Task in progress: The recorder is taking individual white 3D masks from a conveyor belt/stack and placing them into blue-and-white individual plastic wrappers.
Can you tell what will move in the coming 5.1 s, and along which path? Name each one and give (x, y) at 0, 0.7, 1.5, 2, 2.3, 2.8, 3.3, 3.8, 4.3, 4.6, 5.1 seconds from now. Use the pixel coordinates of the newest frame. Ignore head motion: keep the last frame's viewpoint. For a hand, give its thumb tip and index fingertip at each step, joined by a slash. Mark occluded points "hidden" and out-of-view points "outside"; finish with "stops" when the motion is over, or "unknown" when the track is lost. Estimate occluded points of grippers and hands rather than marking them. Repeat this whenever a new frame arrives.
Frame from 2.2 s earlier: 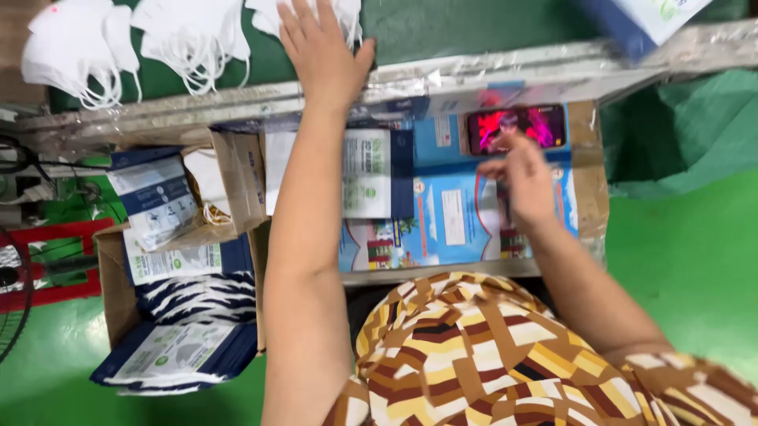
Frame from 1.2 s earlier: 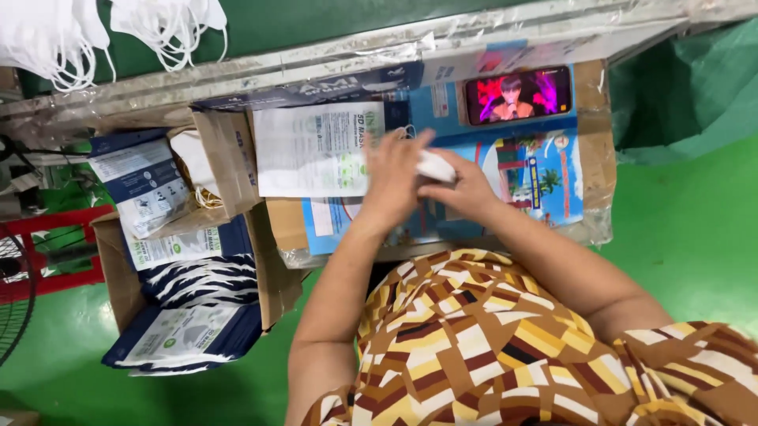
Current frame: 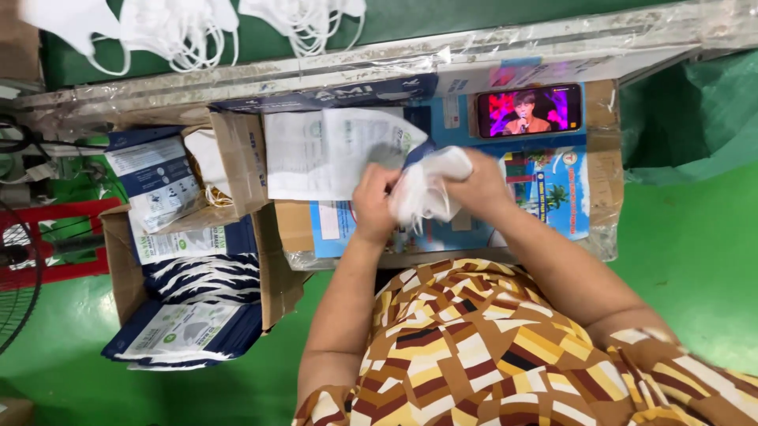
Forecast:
stack of white masks: (302, 14) (302, 14) (302, 14) outside (401, 71) (434, 175) (477, 200) (447, 170) (437, 188) (410, 187) (434, 167)
blue-and-white mask pouch: (365, 151) (413, 211) (423, 197) (526, 16) stops
blue-and-white mask pouch: hidden (335, 156) (335, 156) (335, 156) (335, 156) (335, 156) (335, 156) (334, 152) (334, 156) (367, 147) (411, 194)
left hand: (415, 191)/(406, 184) (410, 165)/(407, 165) (411, 167)/(411, 163) (336, 5)/outside (375, 100)/(380, 79) (425, 214)/(429, 144) (392, 165)/(392, 136) (407, 154)/(401, 147) (402, 151)/(393, 158) (416, 179)/(408, 169) (405, 154)/(396, 135)
right hand: (432, 183)/(436, 166) (448, 212)/(440, 209) (447, 186)/(455, 180) (562, 109)/(553, 105) (495, 134)/(499, 83) (431, 213)/(454, 138) (508, 200)/(500, 193) (463, 192)/(449, 165) (471, 194)/(456, 184) (427, 179)/(432, 159) (440, 193)/(428, 181)

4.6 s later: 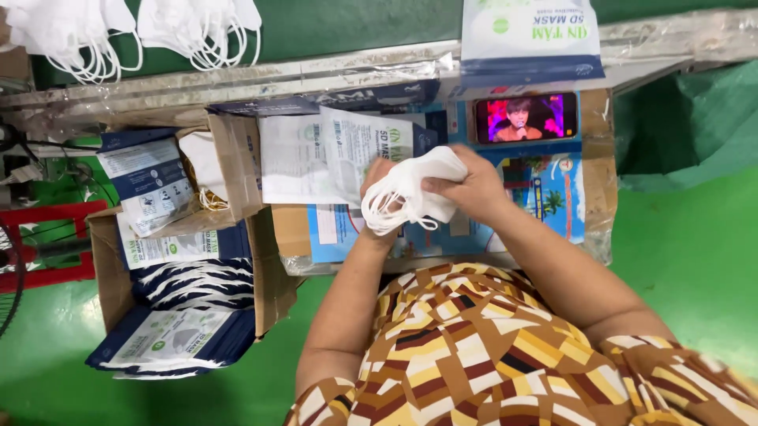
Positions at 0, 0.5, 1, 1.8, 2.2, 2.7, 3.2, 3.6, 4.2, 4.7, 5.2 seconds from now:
stack of white masks: (413, 189) (436, 170) hidden hidden hidden hidden hidden hidden hidden hidden hidden
stack of white masks: (199, 26) (199, 26) (199, 26) outside (443, 131) (448, 180) (454, 180) (445, 179) (442, 177) (440, 200) (511, 154)
blue-and-white mask pouch: (373, 148) (413, 197) (414, 215) outside hidden hidden hidden hidden hidden hidden hidden
blue-and-white mask pouch: hidden (358, 146) (358, 146) (358, 146) (358, 146) (358, 146) (358, 146) (358, 146) (358, 146) (358, 146) (339, 148)
left hand: (416, 183)/(408, 172) (406, 157)/(398, 138) (420, 181)/(415, 175) outside (426, 166)/(426, 138) (438, 204)/(438, 155) (425, 207)/(439, 145) (419, 183)/(419, 170) (429, 214)/(426, 143) (419, 181)/(426, 151) (416, 162)/(406, 133)
right hand: (426, 183)/(432, 163) (439, 197)/(427, 185) (440, 196)/(431, 170) (509, 142)/(499, 131) (473, 171)/(488, 100) (445, 199)/(451, 164) (451, 194)/(458, 158) (447, 188)/(451, 169) (439, 216)/(455, 157) (442, 196)/(443, 167) (527, 147)/(518, 150)

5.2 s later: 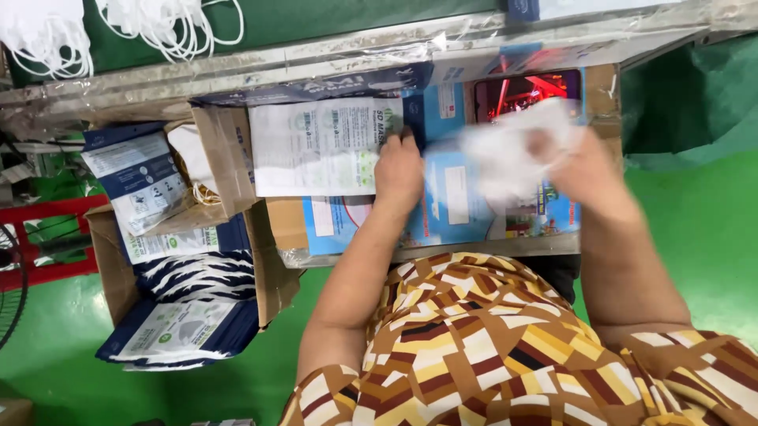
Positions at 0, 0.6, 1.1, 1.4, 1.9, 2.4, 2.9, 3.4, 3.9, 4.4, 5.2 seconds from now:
stack of white masks: (515, 148) (444, 166) (440, 189) hidden hidden hidden hidden hidden hidden hidden hidden
stack of white masks: (160, 20) (160, 20) (160, 20) (160, 20) (160, 20) outside (417, 177) (428, 178) (433, 173) (596, 182) (415, 177)
blue-and-white mask pouch: (334, 146) (369, 138) (408, 202) (385, 220) (424, 148) outside stops
blue-and-white mask pouch: hidden hidden (307, 153) (307, 153) (307, 153) (307, 153) (307, 153) (307, 153) (307, 153) (322, 149) (355, 154)
left hand: (418, 156)/(407, 126) (423, 177)/(411, 170) (419, 157)/(419, 157) (423, 162)/(412, 153) (382, 128)/(370, 109) outside (402, 211)/(368, 131) (416, 197)/(423, 151) (415, 173)/(421, 135) (397, 159)/(389, 134) (406, 175)/(399, 163)
right hand: (532, 140)/(523, 143) (445, 161)/(453, 147) (443, 212)/(434, 202) (440, 189)/(442, 164) (494, 135)/(493, 140) (498, 149)/(489, 132) (449, 187)/(447, 166) (439, 201)/(446, 149) (435, 185)/(434, 162) (507, 176)/(499, 168) (429, 183)/(429, 150)

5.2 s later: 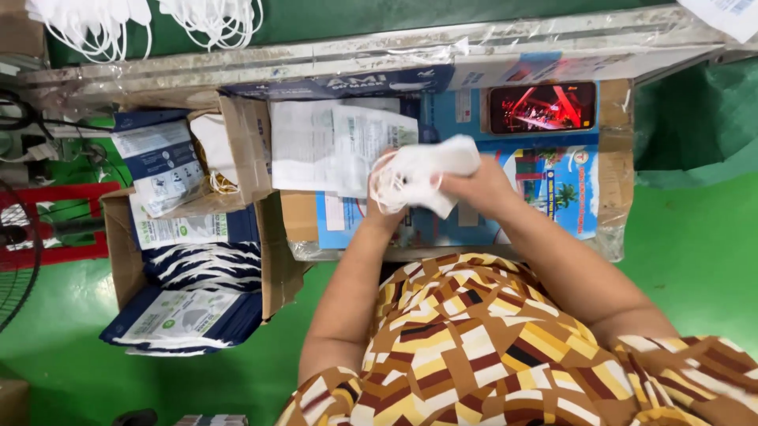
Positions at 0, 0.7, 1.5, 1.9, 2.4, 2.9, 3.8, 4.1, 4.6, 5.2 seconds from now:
stack of white masks: (426, 175) (442, 160) hidden hidden hidden hidden hidden hidden hidden hidden
stack of white masks: (213, 18) (213, 18) (213, 18) (213, 18) outside (440, 145) (628, 228) (472, 144) (441, 201) (458, 161)
blue-and-white mask pouch: (370, 148) (421, 198) (424, 198) (599, 40) outside hidden hidden hidden hidden hidden
blue-and-white mask pouch: hidden (343, 136) (343, 136) (343, 136) (343, 136) (343, 136) (343, 136) (345, 133) (343, 133) (410, 162)
left hand: (415, 174)/(408, 161) (412, 152)/(410, 151) (420, 167)/(417, 162) (357, 46)/(336, 10) (272, 3)/outside (407, 171)/(361, 105) (419, 153)/(405, 126) (418, 157)/(406, 129) (401, 133)/(394, 131) (431, 155)/(427, 152)
right hand: (437, 184)/(439, 151) (445, 190)/(440, 177) (447, 179)/(453, 176) (575, 99)/(551, 95) (494, 151)/(485, 141) (463, 163)/(466, 141) (527, 186)/(515, 168) (484, 162)/(480, 136) (462, 200)/(457, 180) (449, 186)/(448, 180)

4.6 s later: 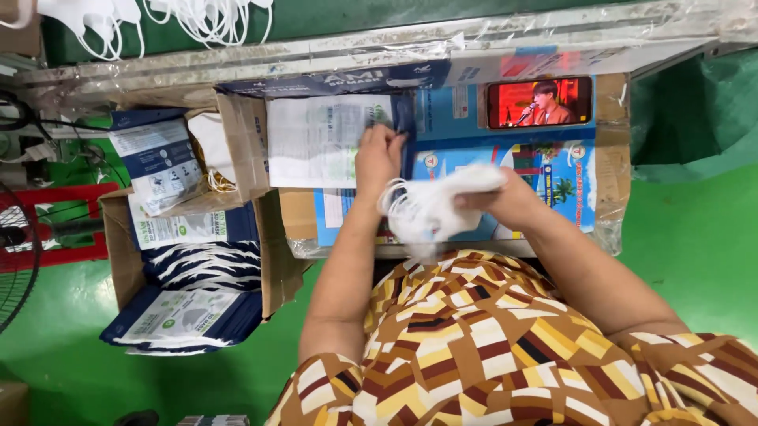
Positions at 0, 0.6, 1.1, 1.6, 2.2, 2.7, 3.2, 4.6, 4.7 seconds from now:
stack of white masks: (438, 205) (454, 166) hidden hidden hidden hidden hidden hidden hidden
stack of white masks: (213, 17) (213, 17) (213, 17) (213, 17) (213, 17) (350, 44) (446, 171) (432, 185) (442, 177)
blue-and-white mask pouch: (339, 140) (404, 167) (417, 199) (424, 208) (610, 7) outside hidden hidden hidden
blue-and-white mask pouch: hidden (336, 145) (336, 145) (336, 145) (336, 145) (336, 145) (336, 145) (381, 140) (395, 145)
left hand: (398, 138)/(391, 137) (427, 160)/(424, 157) (426, 165)/(426, 160) (435, 178)/(430, 174) (352, 18)/outside (337, 83)/(336, 57) (429, 204)/(427, 136) (429, 164)/(421, 159) (432, 180)/(422, 171)
right hand: (459, 204)/(454, 184) (446, 190)/(446, 184) (446, 201)/(444, 197) (442, 184)/(442, 177) (567, 99)/(550, 98) (484, 149)/(497, 96) (439, 203)/(461, 135) (445, 189)/(448, 153) (448, 174)/(450, 162)

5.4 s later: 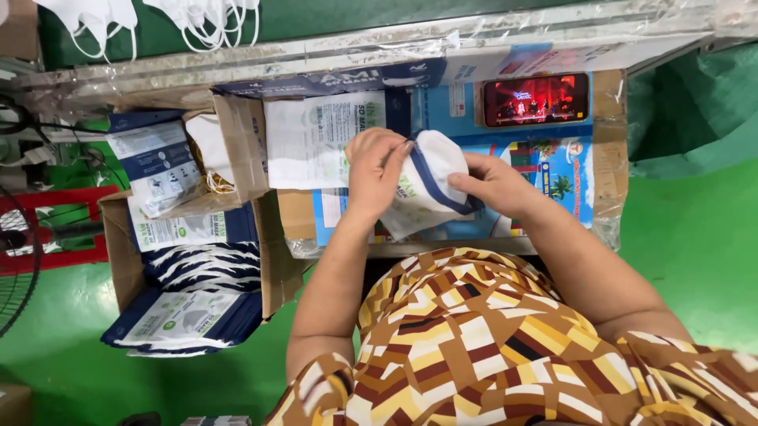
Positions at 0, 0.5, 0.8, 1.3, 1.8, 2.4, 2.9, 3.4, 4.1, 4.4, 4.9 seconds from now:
stack of white masks: (207, 17) (207, 17) (207, 17) (207, 17) (207, 17) (394, 64) (438, 168) (482, 204) (435, 195) (455, 152) (434, 180)
blue-and-white mask pouch: (424, 194) (419, 200) (416, 199) (421, 203) (563, 25) hidden hidden hidden hidden hidden hidden
blue-and-white mask pouch: (332, 138) (332, 138) (332, 138) (332, 138) (332, 138) (332, 138) (332, 138) (332, 138) (357, 133) (384, 144) (407, 178)
left hand: (414, 152)/(411, 151) (433, 167)/(426, 160) (427, 171)/(421, 161) (424, 174)/(422, 163) (336, 52)/(300, 11) (363, 95)/(366, 67) (426, 202)/(424, 133) (394, 149)/(387, 116) (404, 141)/(394, 145) (425, 169)/(415, 171) (421, 170)/(422, 168)
right hand: (451, 181)/(438, 170) (440, 175)/(440, 166) (444, 175)/(442, 169) (437, 178)/(436, 172) (552, 95)/(530, 99) (487, 129)/(500, 73) (430, 197)/(450, 127) (517, 195)/(494, 188) (444, 186)/(439, 148) (439, 147)/(449, 139) (429, 198)/(434, 187)

